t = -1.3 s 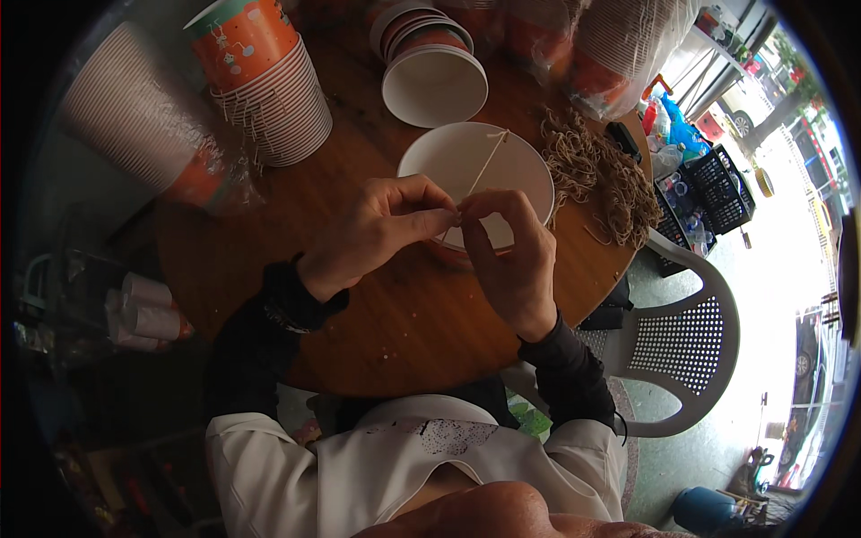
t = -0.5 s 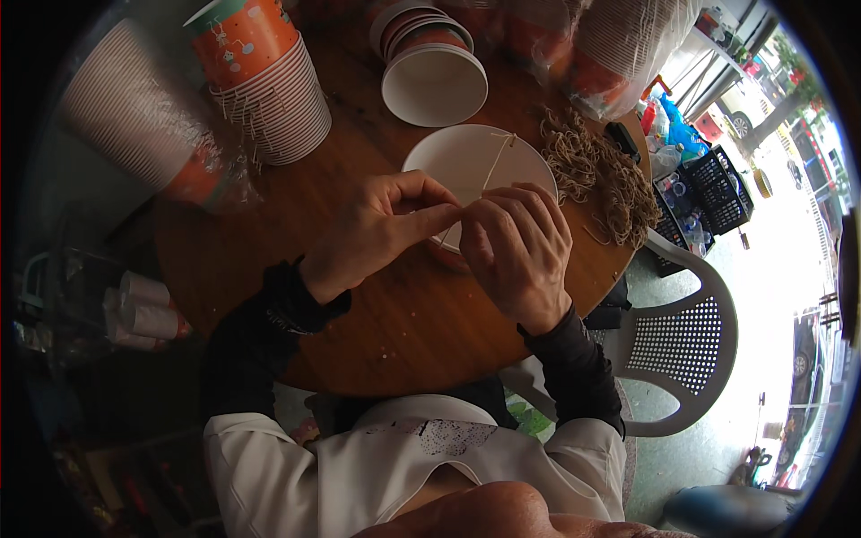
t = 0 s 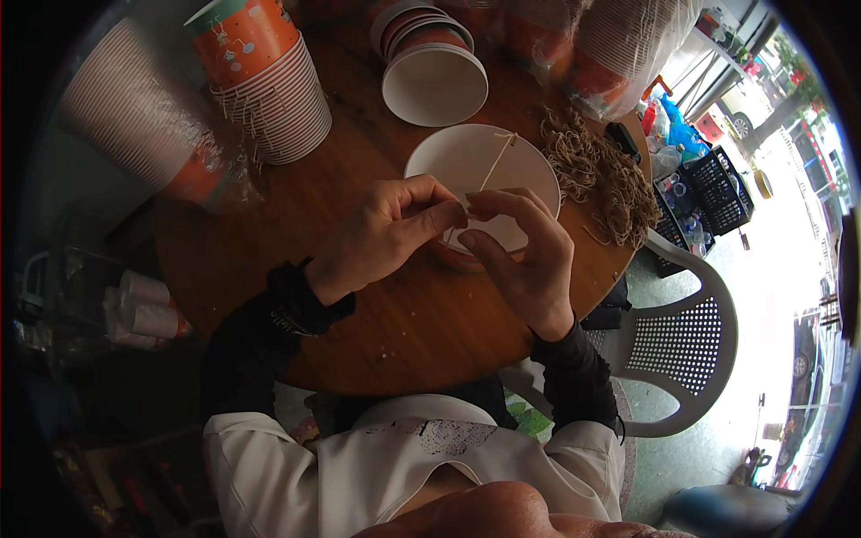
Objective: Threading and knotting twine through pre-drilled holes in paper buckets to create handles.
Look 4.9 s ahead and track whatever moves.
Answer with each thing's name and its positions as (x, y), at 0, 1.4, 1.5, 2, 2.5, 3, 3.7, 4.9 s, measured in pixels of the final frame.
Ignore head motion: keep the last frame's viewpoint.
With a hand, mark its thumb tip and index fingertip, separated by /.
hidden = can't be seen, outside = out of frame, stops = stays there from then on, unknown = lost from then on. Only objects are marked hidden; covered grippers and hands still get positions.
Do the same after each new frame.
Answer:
orange paper bucket: (482, 172) (480, 167) (482, 168) (477, 197) (474, 178) (405, 118) (243, 28) (240, 32)
piece of twine: (486, 179) (499, 167) (503, 166) (496, 200) (500, 217) hidden hidden hidden
left hand: (460, 210)/(465, 219) (466, 214)/(469, 201) (471, 214)/(472, 200) (461, 231)/(456, 226) (459, 240)/(457, 234) (336, 109)/(338, 96) (197, 48)/(194, 48) (391, 106)/(382, 103)
right hand: (471, 228)/(480, 205) (488, 201)/(490, 192) (485, 206)/(487, 192) (542, 188)/(534, 156) (549, 191)/(548, 171) (496, 272)/(489, 245) (490, 273)/(483, 261) (481, 98)/(492, 99)

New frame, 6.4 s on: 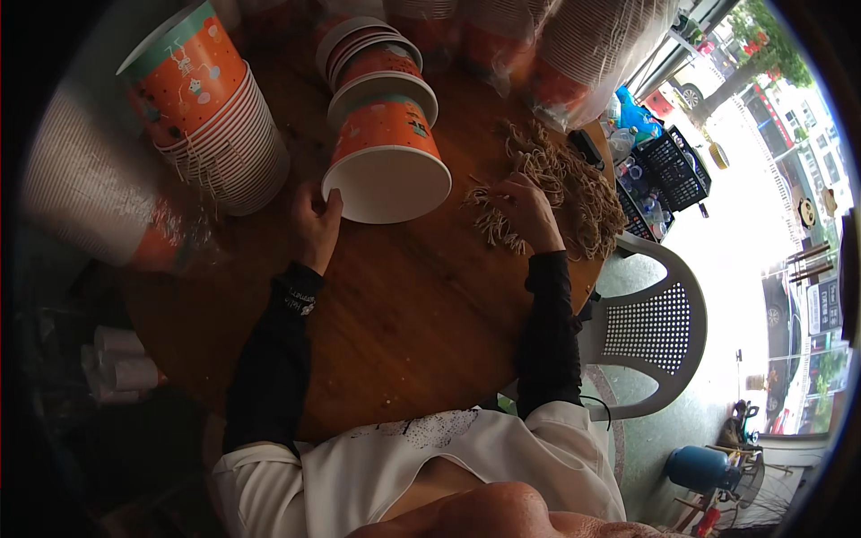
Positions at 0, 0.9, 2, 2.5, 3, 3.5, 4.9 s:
orange paper bucket: (386, 161) (400, 159) (424, 146) (426, 146) (433, 147) stops
piece of twine: hidden (466, 183) (433, 207) (434, 209) (436, 209) (440, 206) (485, 204)
left hand: (339, 189)/(330, 185) (415, 229)/(417, 208) (423, 209)/(418, 195) (430, 213)/(424, 199) (432, 213)/(428, 202) (432, 214)/(428, 207) (419, 210)/(425, 205)
right hand: (497, 198)/(497, 191) (474, 183)/(472, 183) (441, 216)/(441, 207) stops

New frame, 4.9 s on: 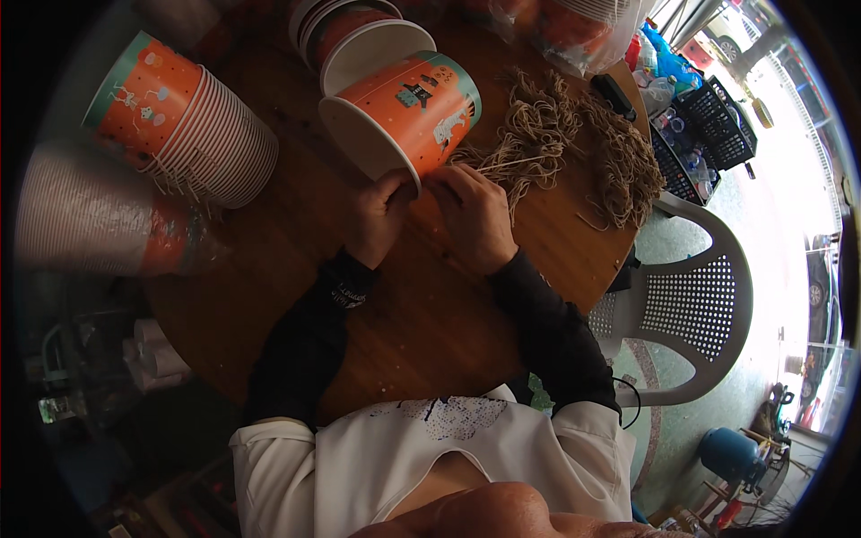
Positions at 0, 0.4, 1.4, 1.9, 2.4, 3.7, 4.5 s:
orange paper bucket: (402, 117) (393, 114) (382, 117) (371, 118) (382, 105) (421, 138) (459, 142)
piece of twine: (482, 169) (423, 181) (447, 142) (444, 162) (463, 157) (449, 178) (477, 171)
bundle of twine strands: (566, 141) (566, 141) (566, 141) (555, 138) (568, 137) (621, 181) (621, 181)
left hand: (410, 182)/(415, 175) (409, 173)/(411, 166) (424, 191)/(427, 184) (439, 166)/(451, 148) (422, 167)/(426, 160) (412, 162)/(415, 148) (448, 158)/(454, 154)
right hand: (436, 184)/(434, 177) (433, 185)/(436, 174) (444, 176)/(446, 165) (460, 191)/(454, 176) (514, 152)/(508, 140) (494, 215)/(476, 195) (508, 181)/(492, 174)

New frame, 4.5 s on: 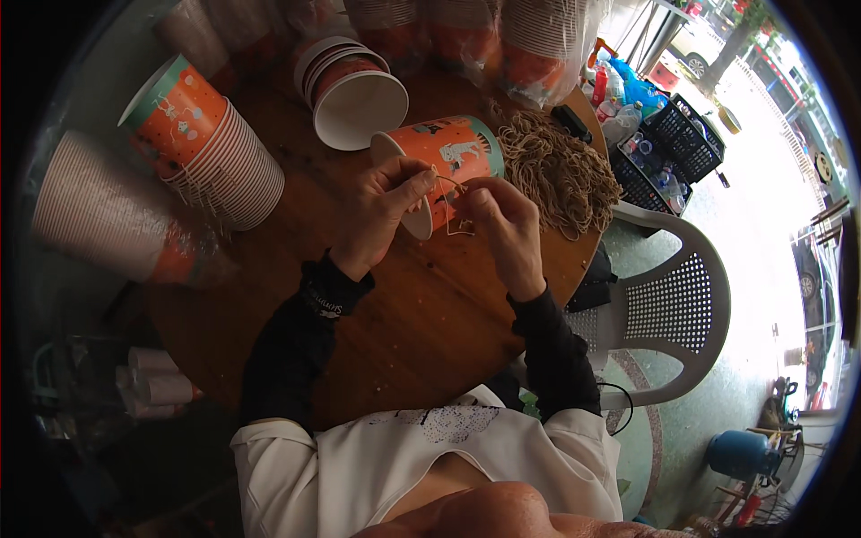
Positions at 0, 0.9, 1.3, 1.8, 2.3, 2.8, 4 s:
piece of twine: (453, 183) (451, 188) (446, 192) (441, 180) (431, 169) (442, 186) (433, 221)
left hand: (430, 173)/(435, 172) (441, 186)/(443, 182) (442, 189)/(439, 180) (421, 172)/(427, 177) (405, 155)/(417, 164) (431, 169)/(436, 166) (435, 181)/(432, 170)
right hand: (477, 188)/(465, 186) (474, 193)/(474, 179) (459, 187)/(454, 187) (458, 185)/(458, 176) (451, 177)/(456, 168) (442, 169)/(439, 164) (434, 166)/(444, 171)

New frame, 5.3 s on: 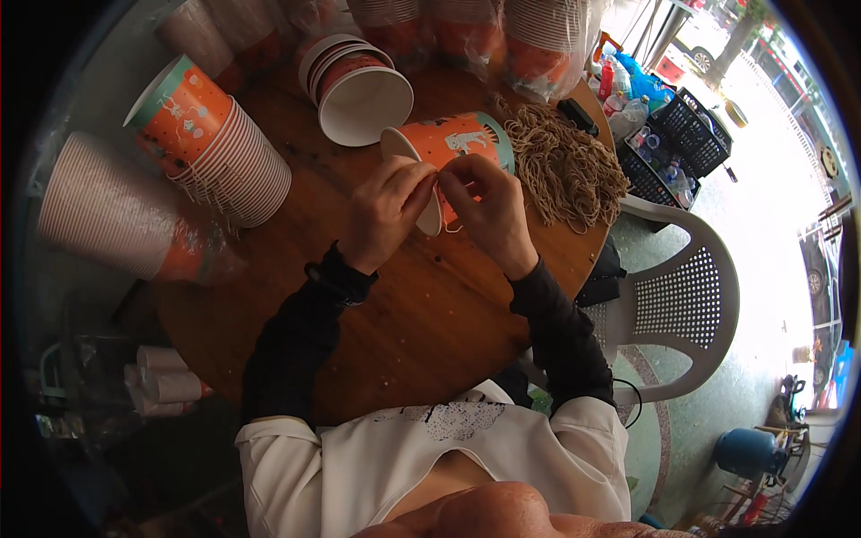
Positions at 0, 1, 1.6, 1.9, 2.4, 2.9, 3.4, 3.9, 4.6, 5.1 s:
orange paper bucket: (447, 152) (447, 157) (447, 162) (448, 160) (450, 160) (490, 180) (448, 266) (451, 273) (394, 206) (401, 200)
piece of twine: (444, 215) (449, 232) (471, 206) (468, 206) (463, 183) (513, 160) (465, 143) (475, 142) (450, 229) (476, 217)
left hand: (432, 174)/(434, 166) (431, 178)/(439, 179) (453, 189)/(452, 188) (455, 184)/(459, 171) (453, 184)/(453, 175) (455, 175)/(454, 171) (431, 189)/(421, 186) (443, 199)/(431, 195) (356, 155)/(349, 152) (455, 272)/(451, 274)
right hand: (448, 179)/(449, 174) (451, 189)/(450, 175) (480, 161)/(480, 161) (479, 166)/(480, 160) (481, 186)/(483, 184) (607, 122)/(609, 125) (516, 93)/(518, 92) (529, 67)/(534, 71) (549, 296)/(547, 306) (536, 225)/(521, 242)

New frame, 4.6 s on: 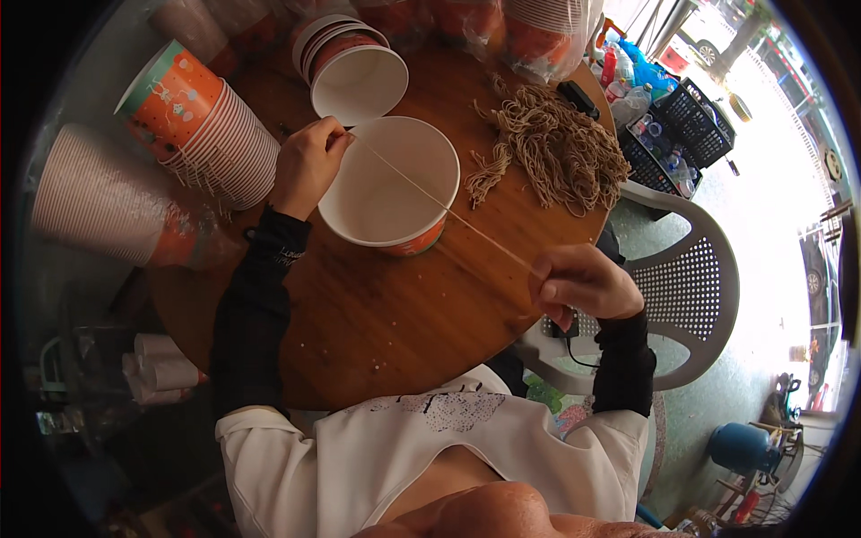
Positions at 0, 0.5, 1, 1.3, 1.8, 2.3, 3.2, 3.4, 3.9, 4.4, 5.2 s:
orange paper bucket: (390, 186) (395, 178) (395, 178) (395, 178) (395, 178) (395, 178) (399, 173) (397, 173) (400, 174) (392, 172) (372, 169)
piece of twine: (445, 208) (472, 195) (482, 187) (481, 187) (471, 193) (462, 181) (449, 181) (447, 181) (447, 177) (453, 172) (386, 157)
left hand: (351, 133)/(343, 129) (449, 252)/(445, 254) (486, 270)/(465, 249) (479, 248)/(462, 251) (470, 244)/(458, 247) (454, 239)/(451, 233) (426, 227)/(435, 202) (427, 226)/(434, 204) (425, 220)/(427, 213) (428, 216)/(433, 210) (393, 216)/(391, 183)
right hand: (547, 281)/(545, 291) (535, 205)/(518, 222) (541, 218)/(528, 223) (534, 220)/(521, 211) (474, 257)/(477, 245) (466, 251)/(471, 244) (446, 234)/(445, 231) (443, 231)/(443, 229) (438, 227)/(440, 220) (477, 199)/(478, 174) (405, 216)/(403, 204)

